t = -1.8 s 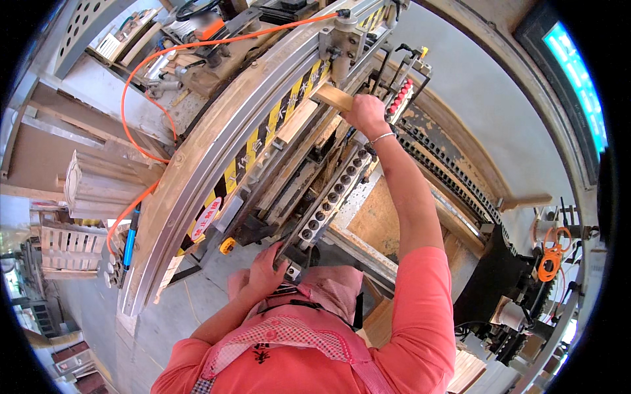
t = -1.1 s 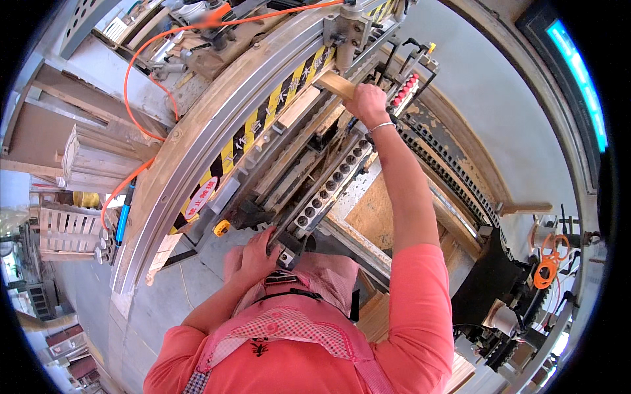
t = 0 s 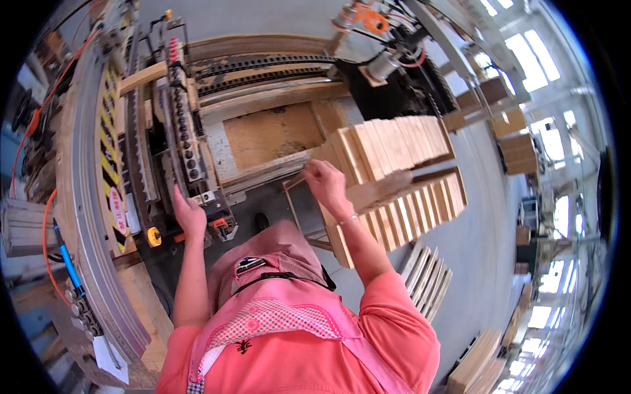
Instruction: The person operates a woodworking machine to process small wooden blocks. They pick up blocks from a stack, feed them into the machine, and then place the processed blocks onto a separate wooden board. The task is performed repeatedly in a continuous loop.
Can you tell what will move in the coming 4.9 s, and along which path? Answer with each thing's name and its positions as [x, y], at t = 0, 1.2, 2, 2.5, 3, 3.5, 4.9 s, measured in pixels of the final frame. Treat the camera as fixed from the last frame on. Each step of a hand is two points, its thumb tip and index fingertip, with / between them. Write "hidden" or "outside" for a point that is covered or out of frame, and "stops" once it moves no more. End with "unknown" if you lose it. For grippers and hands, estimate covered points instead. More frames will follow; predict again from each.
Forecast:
small wooden block: [143, 77] [143, 77] [143, 77] [143, 77] [134, 88] [168, 139] [189, 200]
small wooden block: hidden [439, 196] [362, 151] [156, 85] [137, 85] [164, 134] [138, 86]
left hand: [189, 199]/[175, 185] [166, 197]/[153, 187] [185, 202]/[174, 186] [197, 206]/[182, 194] [199, 208]/[185, 197] [185, 147]/[169, 141] [200, 190]/[192, 187]
right hand: [307, 173]/[311, 165] [440, 209]/[446, 204] [372, 167]/[378, 150] [179, 83]/[177, 73] [154, 84]/[155, 76] [191, 125]/[179, 116] [150, 90]/[155, 77]

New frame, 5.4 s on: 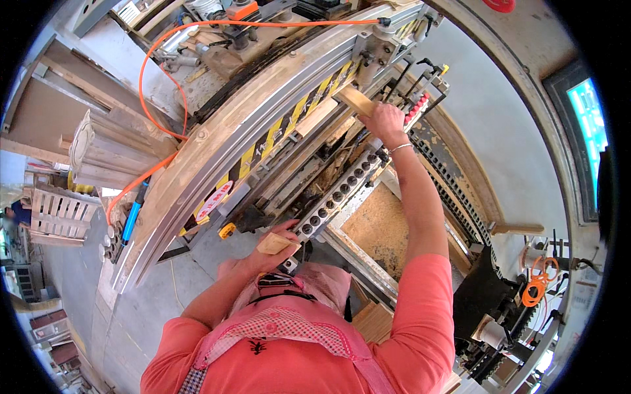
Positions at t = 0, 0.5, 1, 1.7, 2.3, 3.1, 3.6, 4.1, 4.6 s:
small wooden block: [275, 243] [275, 244] [273, 243] [215, 274] [137, 261] [155, 240] [146, 241] hidden hidden
small wooden block: [360, 102] [357, 101] [357, 101] [360, 102] [370, 110] [373, 111] [375, 112] [369, 110] [358, 102]
left hand: [294, 248]/[296, 242] [294, 250]/[297, 241] [294, 249]/[297, 240] [217, 268]/[225, 257] [136, 264]/[138, 263] [151, 242]/[154, 242] [140, 239]/[139, 238] [256, 250]/[256, 236] [282, 242]/[284, 230]
right hand: [360, 118]/[377, 114] [357, 115]/[375, 112] [358, 115]/[376, 112] [364, 112]/[381, 106] [382, 129]/[391, 115] [396, 273]/[405, 271] [399, 268]/[406, 264] [386, 143]/[393, 132] [366, 118]/[375, 112]

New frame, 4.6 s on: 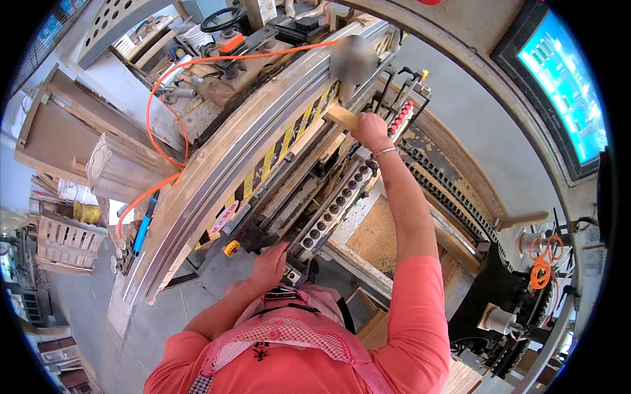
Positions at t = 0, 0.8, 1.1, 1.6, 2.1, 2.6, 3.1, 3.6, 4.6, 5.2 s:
small wooden block: [345, 118] [338, 121] [339, 122] [337, 121] [337, 120] [337, 121] [335, 120] [332, 120] [350, 127] [350, 127]
left hand: [284, 256]/[286, 244] [284, 256]/[285, 245] [284, 255]/[286, 245] [284, 255]/[287, 244] [284, 256]/[287, 244] [284, 257]/[286, 244] [283, 256]/[286, 243] [277, 255]/[280, 243] [288, 230]/[290, 217] [278, 212]/[279, 198]
right hand: [354, 132]/[362, 125] [349, 137]/[359, 129] [350, 137]/[358, 129] [347, 136]/[358, 130] [347, 136]/[357, 130] [345, 137]/[356, 130] [343, 137]/[354, 130] [345, 134]/[347, 130] outside/[411, 393] outside

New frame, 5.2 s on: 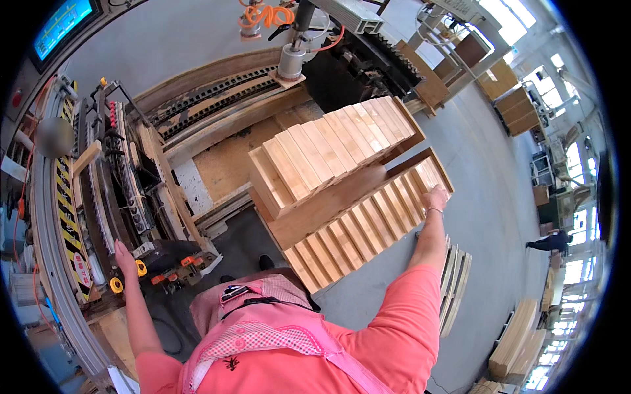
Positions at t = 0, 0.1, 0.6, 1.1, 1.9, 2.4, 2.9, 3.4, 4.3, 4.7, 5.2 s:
small wooden block: [86, 158] [86, 158] [86, 158] [86, 158] [86, 165] [108, 218] [123, 242] stops
small wooden block: [431, 179] [431, 179] [415, 166] [162, 162] [90, 159] [112, 213] [92, 160] [92, 161] [89, 163] stops
left hand: [119, 241]/[116, 237] [119, 241]/[116, 237] [124, 240]/[121, 237] [134, 237]/[131, 233] [135, 244]/[129, 239] [123, 217]/[114, 212] [134, 235]/[128, 234] [137, 235]/[136, 234] stops
right hand: [429, 196]/[436, 188] [429, 196]/[436, 188] [416, 185]/[425, 174] [184, 166]/[179, 152] [101, 152]/[103, 146] [125, 202]/[118, 195] [106, 156]/[104, 146] [103, 161]/[102, 148] [98, 163]/[99, 150] stops

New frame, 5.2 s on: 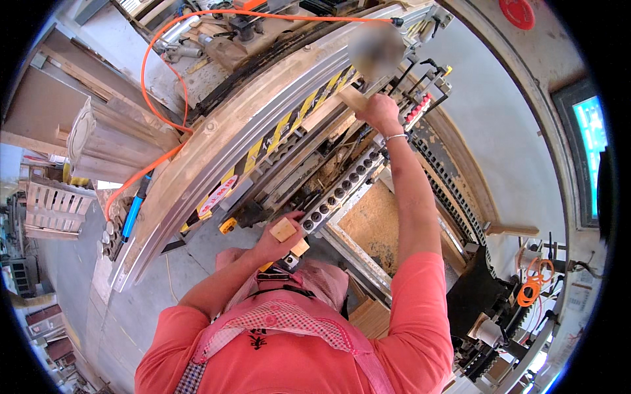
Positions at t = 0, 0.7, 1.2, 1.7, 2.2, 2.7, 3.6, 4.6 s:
small wooden block: [287, 234] [288, 234] [289, 234] [288, 234] [289, 233] [213, 278] [140, 237] [129, 243]
small wooden block: [355, 99] [354, 100] [355, 100] [355, 102] [355, 100] [361, 105] hidden [371, 113]
left hand: [300, 234]/[299, 229] [300, 235]/[299, 230] [300, 234]/[299, 229] [299, 237]/[299, 233] [303, 235]/[302, 230] [237, 270]/[233, 259] [138, 228]/[140, 227] [158, 246]/[156, 240]
right hand: [360, 116]/[373, 110] [360, 116]/[372, 111] [360, 116]/[370, 110] [359, 115]/[371, 110] [361, 113]/[373, 108] [364, 109]/[378, 99] [372, 258]/[379, 252] [387, 224]/[391, 221]

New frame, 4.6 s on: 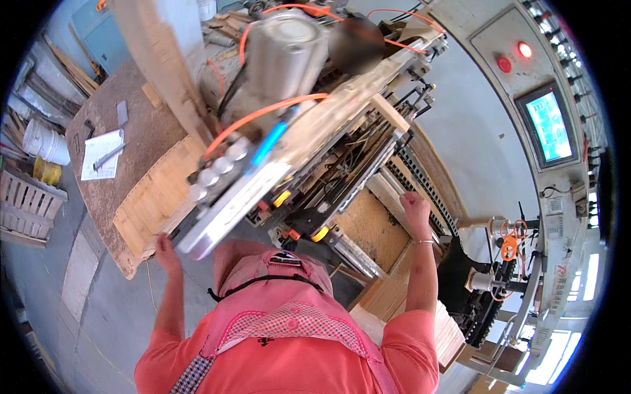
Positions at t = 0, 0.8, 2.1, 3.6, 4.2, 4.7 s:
small wooden block: [390, 113] [374, 105] stops
left hand: [164, 239]/[162, 233] [319, 226]/[320, 209] [321, 228]/[321, 210] [323, 228]/[321, 209] [322, 229]/[320, 210] [317, 230]/[316, 212]
right hand: [404, 198]/[406, 197] [377, 121]/[385, 116] [379, 116]/[388, 113] stops

